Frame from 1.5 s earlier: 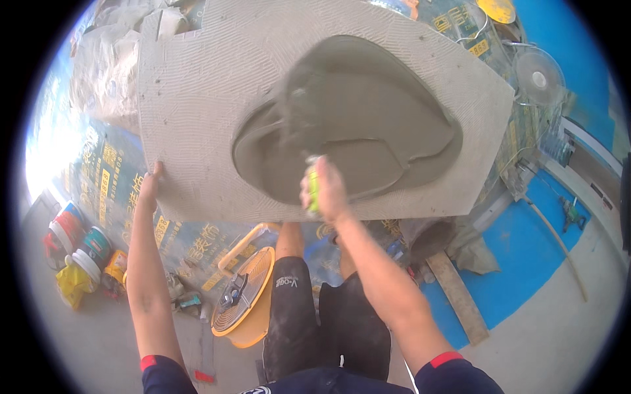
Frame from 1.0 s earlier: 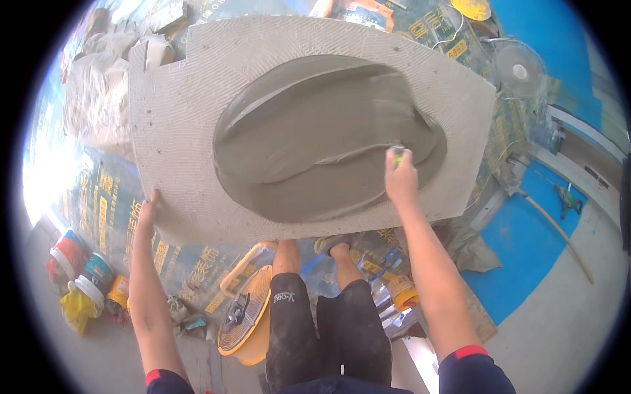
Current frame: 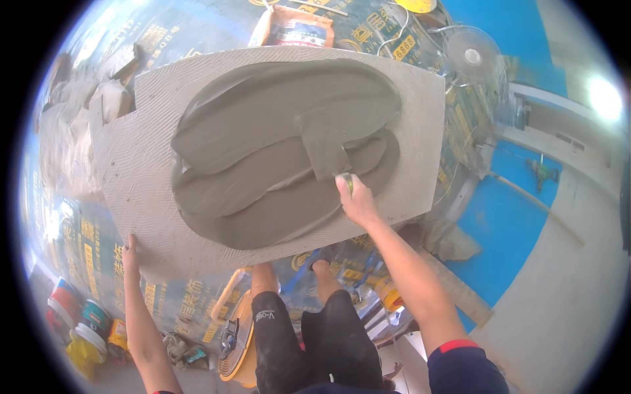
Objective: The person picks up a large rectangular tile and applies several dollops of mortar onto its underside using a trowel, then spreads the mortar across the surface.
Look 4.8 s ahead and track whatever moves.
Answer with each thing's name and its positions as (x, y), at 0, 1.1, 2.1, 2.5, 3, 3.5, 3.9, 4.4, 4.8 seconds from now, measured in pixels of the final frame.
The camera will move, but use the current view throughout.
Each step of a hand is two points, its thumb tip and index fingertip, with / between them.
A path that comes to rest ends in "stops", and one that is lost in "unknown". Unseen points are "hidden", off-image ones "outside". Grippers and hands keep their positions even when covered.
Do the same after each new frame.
trowel with yellow-green handle: (330, 158) (201, 133) (240, 117) (258, 51) (188, 95) (219, 67) (211, 171) (192, 80) (206, 56)
right hand: (346, 174)/(352, 181) (222, 153)/(240, 138) (253, 142)/(270, 125) (270, 63)/(293, 64) (206, 89)/(231, 95) (240, 74)/(259, 75) (232, 163)/(247, 150) (204, 73)/(232, 72) (218, 64)/(242, 54)

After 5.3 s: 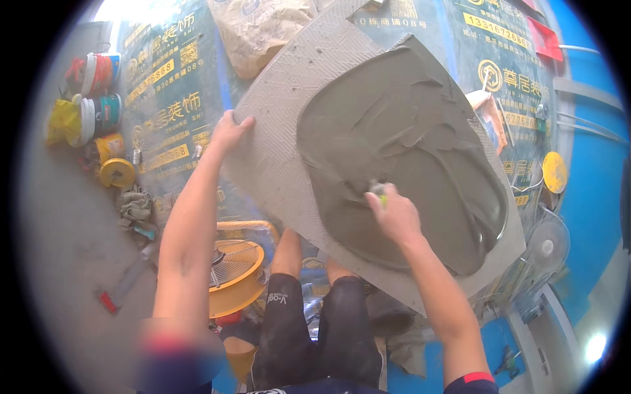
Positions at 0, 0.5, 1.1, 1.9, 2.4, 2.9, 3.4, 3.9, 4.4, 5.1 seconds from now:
trowel with yellow-green handle: (361, 172) (332, 226) (318, 174) (381, 141) (345, 101) (328, 97) (286, 51) (335, 21) (326, 50) (409, 38)
left hand: (255, 118)/(233, 113) (253, 115)/(237, 115) (243, 107)/(253, 118) (244, 107)/(253, 117) (246, 108)/(256, 118) (245, 110)/(256, 121) (247, 111)/(258, 120) (249, 114)/(258, 122) (248, 116)/(259, 123) (245, 111)/(254, 121)
right hand: (374, 196)/(387, 196) (318, 244)/(318, 250) (323, 206)/(339, 197) (376, 163)/(359, 174) (336, 120)/(346, 134) (328, 113)/(315, 129) (278, 64)/(280, 83) (316, 29)/(327, 48) (337, 86)/(355, 83) (440, 59)/(446, 56)

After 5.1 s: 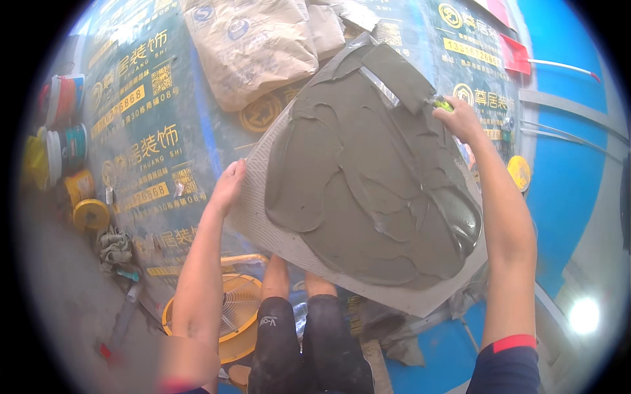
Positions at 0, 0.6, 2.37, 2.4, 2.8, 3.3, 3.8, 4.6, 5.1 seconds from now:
trowel with yellow-green handle: (408, 86) (405, 69) (325, 185) (318, 186) (364, 154) (301, 123) (317, 198) (425, 229) (447, 218)
left hand: (241, 160)/(248, 167) (242, 160)/(244, 171) (241, 155)/(245, 157) (239, 155)/(243, 159) (235, 153)/(252, 165) (224, 163)/(243, 174) (224, 174)/(237, 182) (217, 178)/(216, 175) (199, 190)/(195, 184)
right hand: (437, 111)/(440, 104) (421, 91)/(428, 97) (327, 207)/(326, 209) (319, 213)/(321, 213) (357, 185)/(367, 193) (323, 147)/(343, 142) (324, 223)/(333, 226) (426, 239)/(407, 241) (438, 231)/(434, 237)

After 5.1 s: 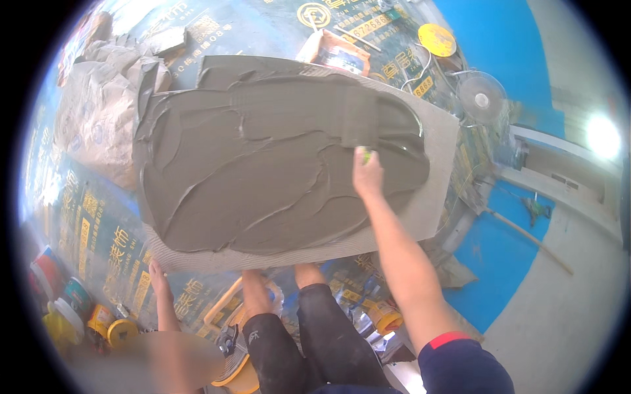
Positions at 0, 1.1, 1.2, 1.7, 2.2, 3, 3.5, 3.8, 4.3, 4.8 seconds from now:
trowel with yellow-green handle: (362, 130) (420, 116) (395, 127) (355, 73) (253, 104) (402, 141) (431, 146) (412, 175) (447, 147) (448, 147)
left hand: (154, 258)/(154, 255) (228, 300)/(230, 301) (228, 297)/(232, 299) (226, 299)/(228, 299) (219, 295)/(223, 294) (219, 267)/(235, 265) (242, 270)/(255, 267) (244, 271)/(255, 269) unknown
right hand: (359, 149)/(366, 157) (419, 131)/(417, 141) (399, 142)/(396, 153) (357, 86)/(360, 96) (257, 134)/(270, 137) (400, 154)/(393, 164) (430, 160)/(424, 168) (414, 189)/(415, 191) (454, 162)/(450, 167) (456, 161)/(445, 167)

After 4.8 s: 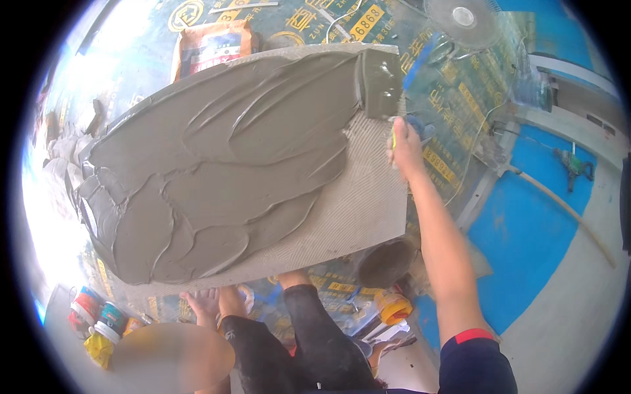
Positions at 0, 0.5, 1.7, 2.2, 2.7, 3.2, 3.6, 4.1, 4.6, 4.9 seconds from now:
trowel with yellow-green handle: (385, 98) (380, 104) (334, 41) (341, 53) (271, 100) (288, 71) (200, 242) (287, 221) (161, 272) (185, 263)
left hand: (181, 292)/(200, 287) (183, 290)/(203, 286) (181, 289)/(203, 287) (185, 290)/(206, 284) (185, 294)/(206, 285) (190, 289)/(210, 281) (191, 290)/(215, 276) (131, 299)/(142, 289) (124, 292)/(136, 280) (126, 294)/(137, 282)
right hand: (401, 121)/(391, 131) (394, 125)/(383, 138) (342, 52)/(332, 69) (354, 68)/(368, 79) (301, 113)/(317, 122) (306, 89)/(321, 90) (211, 256)/(228, 245) (295, 248)/(303, 254) (167, 290)/(179, 290) (192, 280)/(204, 269)

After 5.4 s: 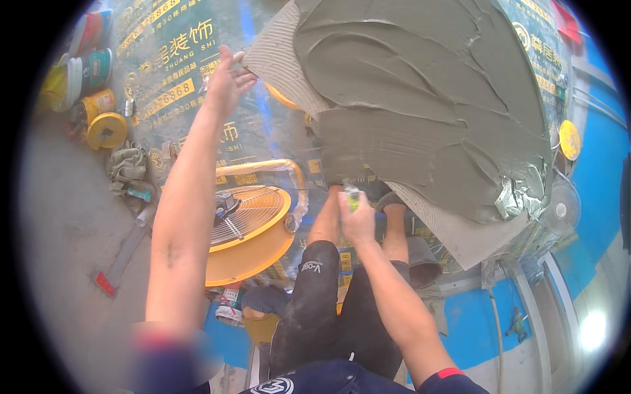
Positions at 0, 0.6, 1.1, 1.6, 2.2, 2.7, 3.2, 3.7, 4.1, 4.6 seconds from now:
trowel with yellow-green handle: (345, 163) (295, 130) (305, 128) (288, 100) (393, 37) outside (293, 53) (308, 65) (318, 93) (402, 147)
left hand: (221, 47)/(242, 57) (213, 48)/(246, 56) (219, 45)/(249, 55) (214, 43)/(249, 52) (216, 46)/(251, 55) (221, 48)/(256, 53) (211, 65)/(251, 68) (212, 52)/(256, 60) (216, 51)/(255, 61) (251, 106)/(282, 113)
right hand: (341, 195)/(351, 196) (299, 170)/(319, 168) (298, 166)/(315, 169) (291, 142)/(311, 140) (394, 64)/(412, 70) (361, 11)/(382, 7) (319, 60)/(345, 50) (337, 84)/(359, 76) (333, 128)/(346, 120) (371, 173)/(381, 175)

